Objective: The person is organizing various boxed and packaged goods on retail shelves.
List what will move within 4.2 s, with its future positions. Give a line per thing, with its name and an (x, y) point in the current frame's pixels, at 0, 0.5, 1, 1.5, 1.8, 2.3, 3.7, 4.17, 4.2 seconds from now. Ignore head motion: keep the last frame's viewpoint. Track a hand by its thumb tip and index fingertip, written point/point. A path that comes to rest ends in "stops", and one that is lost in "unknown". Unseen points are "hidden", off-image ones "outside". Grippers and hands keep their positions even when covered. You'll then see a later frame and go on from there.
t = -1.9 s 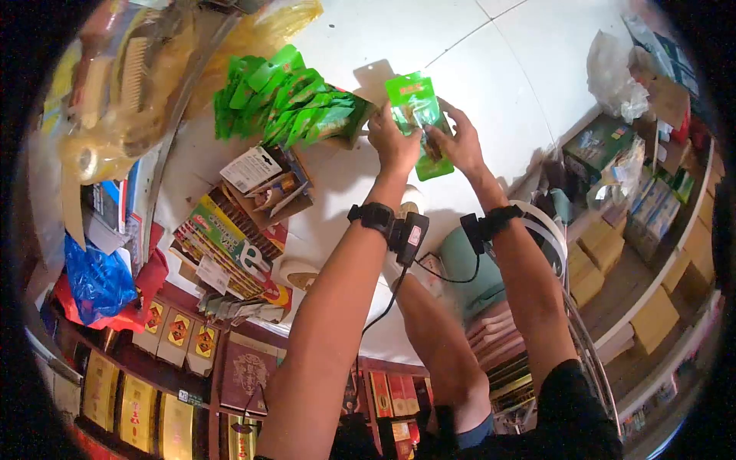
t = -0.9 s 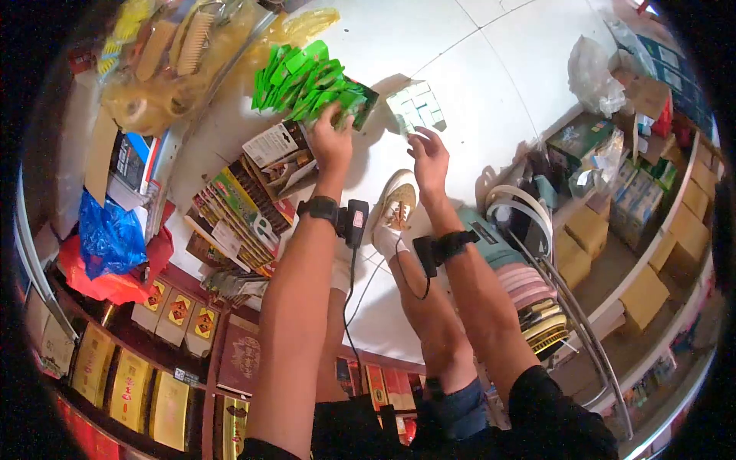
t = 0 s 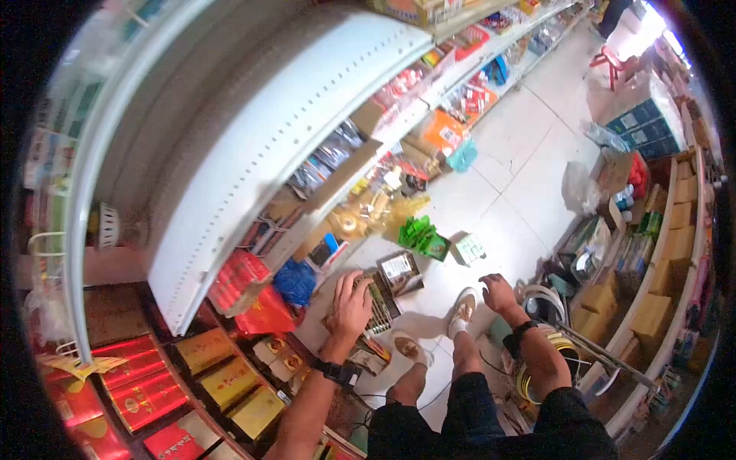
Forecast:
white slotted bowl with yellow figure: (109, 225) (109, 225) (109, 225) (109, 225) (107, 218) (108, 218) (147, 248) (145, 316) (145, 323)
left hand: (365, 290)/(366, 280) (282, 192)/(253, 154) (187, 220)/(155, 233) (139, 220)/(115, 238) (133, 218)/(108, 234) (114, 217)/(88, 234) (176, 259)/(132, 255) (183, 315)/(136, 317) (186, 322)/(138, 324)
right hand: (487, 290)/(481, 280) (466, 190)/(458, 165) (280, 129)/(269, 110) (276, 125)/(262, 106) (276, 123)/(263, 105) (275, 125)/(265, 105) (271, 126)/(259, 107) (257, 149)/(248, 131) (245, 180)/(236, 165)

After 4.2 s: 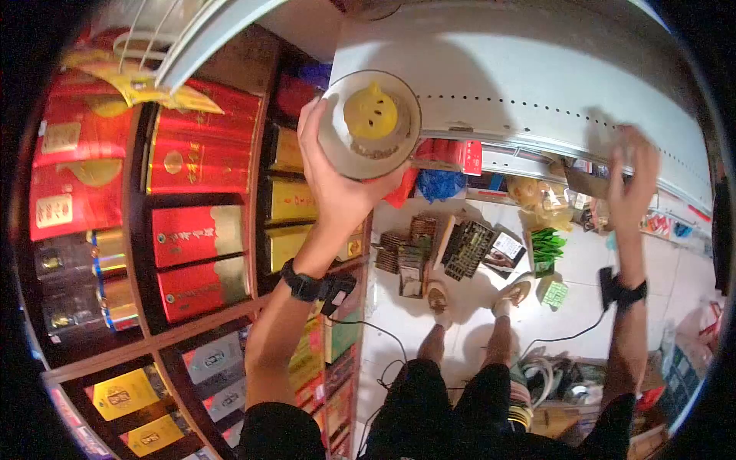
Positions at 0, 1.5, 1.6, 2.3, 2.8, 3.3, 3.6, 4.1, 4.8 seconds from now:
white slotted bowl with yellow figure: (369, 124) (386, 275) (387, 264) (398, 213) stops
clear plastic jar: (368, 7) (368, 7) (368, 7) (368, 7) (368, 7) (368, 7) (368, 7) (368, 7) outside
left hand: (400, 161)/(326, 103) (378, 282)/(372, 272) (379, 271)/(374, 261) (395, 214)/(390, 212) (396, 217)/(393, 212) (391, 231)/(389, 225) (384, 250)/(384, 243) (373, 249)/(374, 242) (338, 287)/(338, 278)
right hand: (617, 151)/(621, 131) (398, 274)/(393, 261) (400, 264)/(395, 250) (424, 228)/(427, 221) (438, 228)/(441, 222) (451, 245)/(449, 241) (420, 256)/(409, 246) (375, 33)/outside (377, 7)/outside

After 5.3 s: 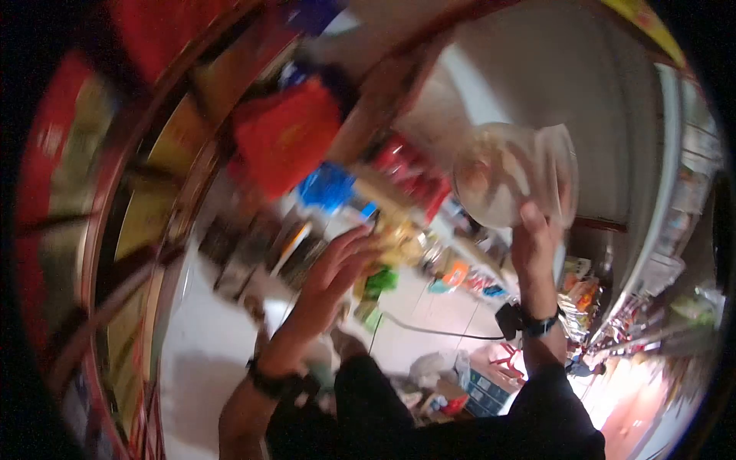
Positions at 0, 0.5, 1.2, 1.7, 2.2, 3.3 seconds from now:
clear plastic jar: (512, 175) (242, 312) (195, 275) (198, 273) hidden hidden
left hand: (355, 264)/(366, 230) (230, 318)/(233, 303) (193, 281)/(193, 268) (200, 278)/(200, 270) (195, 317)/(197, 313) (304, 388)/(303, 383)
right hand: (522, 205)/(549, 143) (241, 330)/(239, 292) (202, 283)/(194, 262) (207, 276)/(202, 262) (271, 297)/(272, 281) outside

